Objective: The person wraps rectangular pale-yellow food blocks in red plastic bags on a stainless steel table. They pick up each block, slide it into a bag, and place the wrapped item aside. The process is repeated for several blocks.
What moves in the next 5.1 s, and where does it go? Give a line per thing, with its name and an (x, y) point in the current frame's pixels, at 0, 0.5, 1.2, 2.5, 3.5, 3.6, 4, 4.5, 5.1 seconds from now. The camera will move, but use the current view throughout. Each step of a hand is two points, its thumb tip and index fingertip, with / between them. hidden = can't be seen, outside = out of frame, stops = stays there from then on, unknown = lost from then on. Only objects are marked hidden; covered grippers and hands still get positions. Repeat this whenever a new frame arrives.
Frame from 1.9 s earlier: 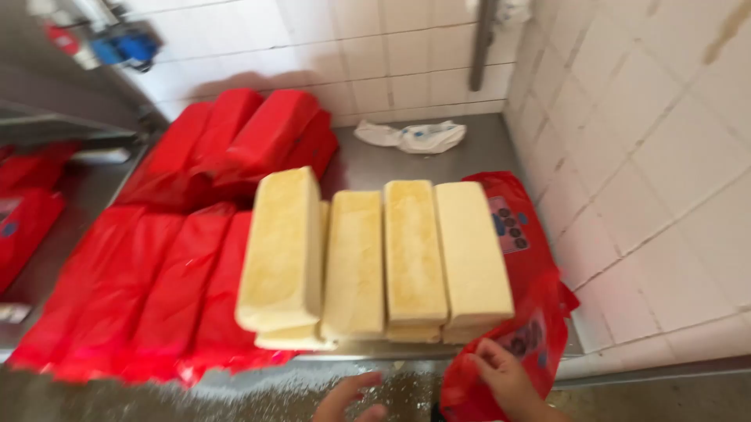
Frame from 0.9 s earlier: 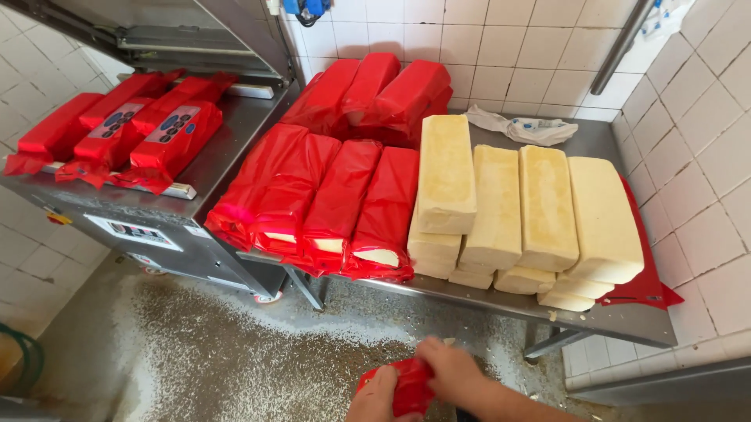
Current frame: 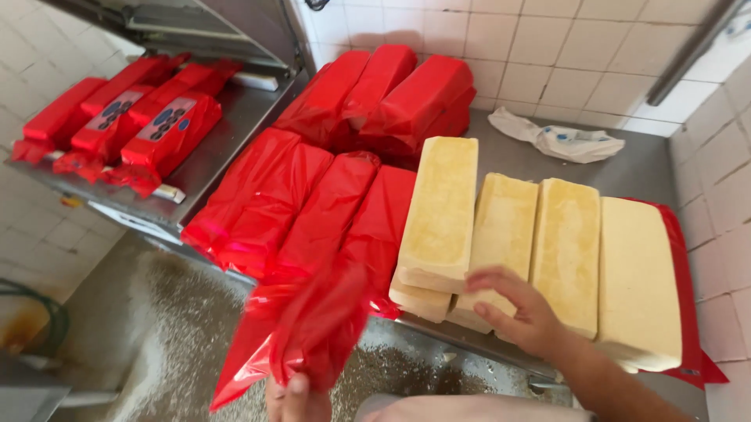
red plastic bag: (299, 332) (301, 272) (379, 177) (372, 164) (347, 146) (349, 139) (351, 136) (355, 133) (365, 125)
pale-yellow food block: (440, 213) (440, 213) (468, 227) (471, 187) (452, 187) (454, 185) (452, 185) (461, 185) (461, 184)
left hand: (300, 381)/(287, 337) (339, 281)/(338, 256) (445, 198)/(443, 167) (452, 129)/(440, 127) (435, 124)/(425, 132) (430, 124)/(424, 127) (428, 128)/(420, 132) (428, 131)/(421, 125) (427, 127)/(423, 123)
right hand: (478, 306)/(466, 293) (425, 301)/(419, 301) (543, 179)/(512, 161) (535, 259)/(515, 239) (490, 183)/(469, 154) (463, 196)/(457, 151) (444, 201)/(449, 160) (457, 328)/(464, 336) (480, 241)/(502, 216)

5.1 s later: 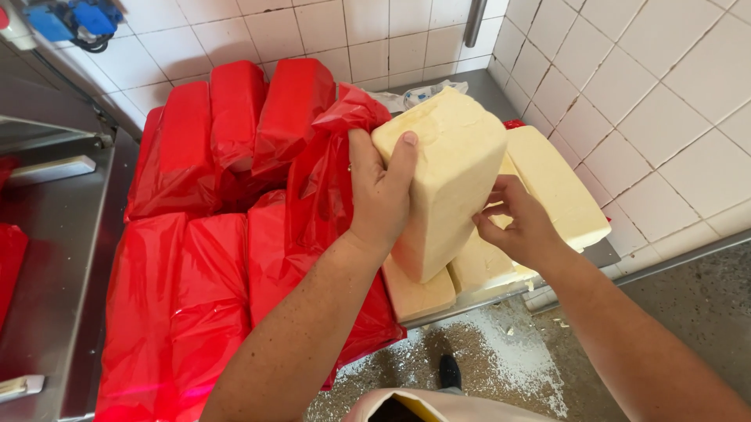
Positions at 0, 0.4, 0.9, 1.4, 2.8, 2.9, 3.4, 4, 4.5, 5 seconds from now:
red plastic bag: (326, 170) (328, 168) (324, 171) (323, 173) (393, 95) (415, 100) (326, 75) (284, 110) (312, 134) (326, 141)
pale-yellow food block: (444, 182) (444, 178) (443, 182) (442, 182) (444, 201) (448, 237) (402, 188) (402, 201) (423, 228) (439, 234)
left hand: (407, 142)/(388, 139) (407, 145)/(389, 140) (406, 152)/(390, 141) (409, 153)/(389, 139) (448, 112)/(445, 126) (524, 210)/(482, 181) (414, 144)/(393, 92) (403, 170)/(369, 126) (465, 141)/(398, 101) (488, 154)/(421, 110)
right hand: (477, 223)/(483, 191) (490, 218)/(485, 191) (474, 225)/(493, 181) (454, 237)/(490, 174) (413, 301)/(486, 227) (435, 277)/(448, 248) (435, 254)/(431, 239) (437, 241)/(436, 240) (475, 300)/(472, 264) (440, 273)/(448, 251)

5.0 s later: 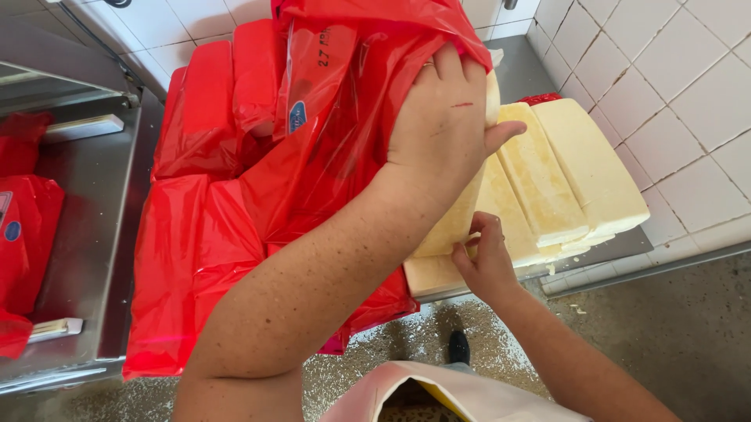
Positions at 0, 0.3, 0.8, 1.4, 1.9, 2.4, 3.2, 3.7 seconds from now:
red plastic bag: (346, 100) (352, 99) (376, 57) (410, 64) (422, 68) (422, 93) (512, 88) (474, 128)
pale-yellow food block: (460, 205) (461, 210) (447, 166) (460, 170) (467, 176) (476, 190) (470, 201) (457, 172)
left hand: (521, 120)/(451, 67) (536, 132)/(465, 82) (455, 90)/(456, 61) (459, 112)/(444, 68) (453, 116)/(450, 81) (462, 162)/(463, 106) (438, 167)/(420, 154) (411, 270)/(401, 248)
right hand: (457, 247)/(468, 226) (475, 248)/(470, 229) (507, 258)/(500, 243) (480, 230)/(504, 172) (504, 258)/(497, 278) (490, 109)/(499, 91) (532, 168)/(549, 156) (490, 259)/(476, 243)

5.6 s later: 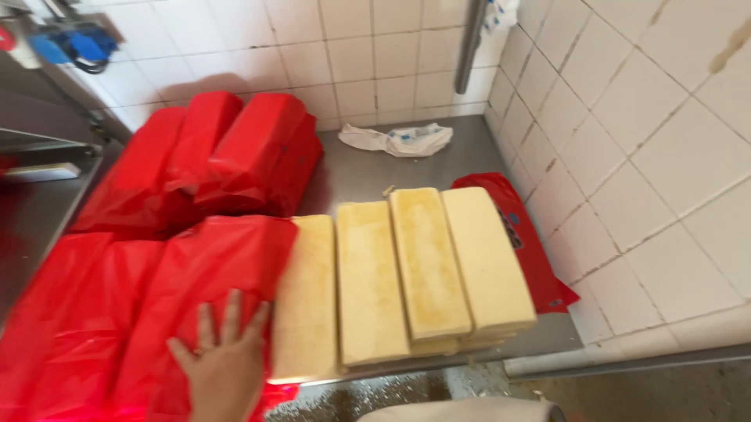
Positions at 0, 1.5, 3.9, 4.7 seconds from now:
red plastic bag: (211, 299) (218, 314) stops
red plastic bag: (516, 240) (622, 323) (314, 273) (317, 264)
small black-handled knife: hidden hidden (553, 250) (479, 220)
left hand: (261, 340)/(263, 302) (579, 358)/(565, 352) (368, 314)/(351, 311) (392, 302)/(375, 297)

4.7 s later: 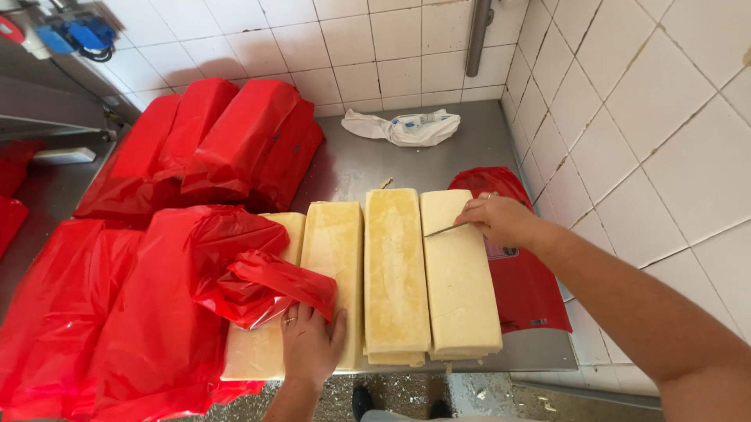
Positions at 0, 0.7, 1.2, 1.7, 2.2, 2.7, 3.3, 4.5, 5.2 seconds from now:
small black-handled knife: (458, 226) (485, 212) (490, 206) (485, 243) (505, 224) (499, 222) (472, 254) (498, 295) (517, 356)
right hand: (472, 217)/(455, 218) (507, 215)/(489, 210) (512, 210)/(493, 201) (507, 241)/(489, 240) (531, 227)/(506, 219) (522, 221)/(504, 217) (497, 250)/(482, 250) (526, 302)/(506, 295) (529, 361)/(513, 364)

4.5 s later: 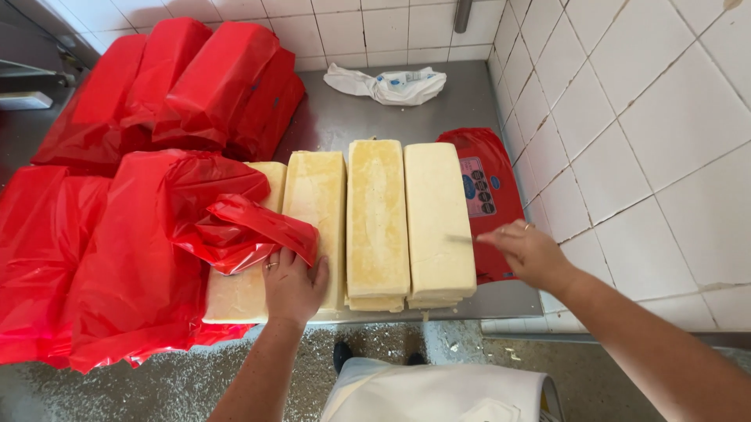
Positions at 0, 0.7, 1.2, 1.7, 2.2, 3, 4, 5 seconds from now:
red plastic bag: (238, 220) (237, 220) (232, 219) (232, 217) (237, 217) (308, 189) (437, 116) (438, 120)
small black-handled knife: (475, 239) (490, 295) (475, 298) (461, 308) stops
pale cream food block: (439, 219) (439, 219) (439, 219) (439, 219) (436, 225) (447, 185) (487, 215) (492, 213)
left hand: (322, 264)/(309, 249) (325, 265)/(310, 249) (321, 264)/(306, 256) (323, 262)/(307, 251) (329, 260)/(309, 241) (430, 112)/(421, 116) (516, 170)/(488, 138) (517, 170)/(491, 134)
right hand: (501, 247)/(483, 241) (501, 299)/(486, 302) (483, 306)/(481, 303) (489, 235)/(466, 232) (441, 249)/(453, 232) (517, 272)/(511, 245) (486, 250)/(506, 199) (513, 274)/(503, 255)

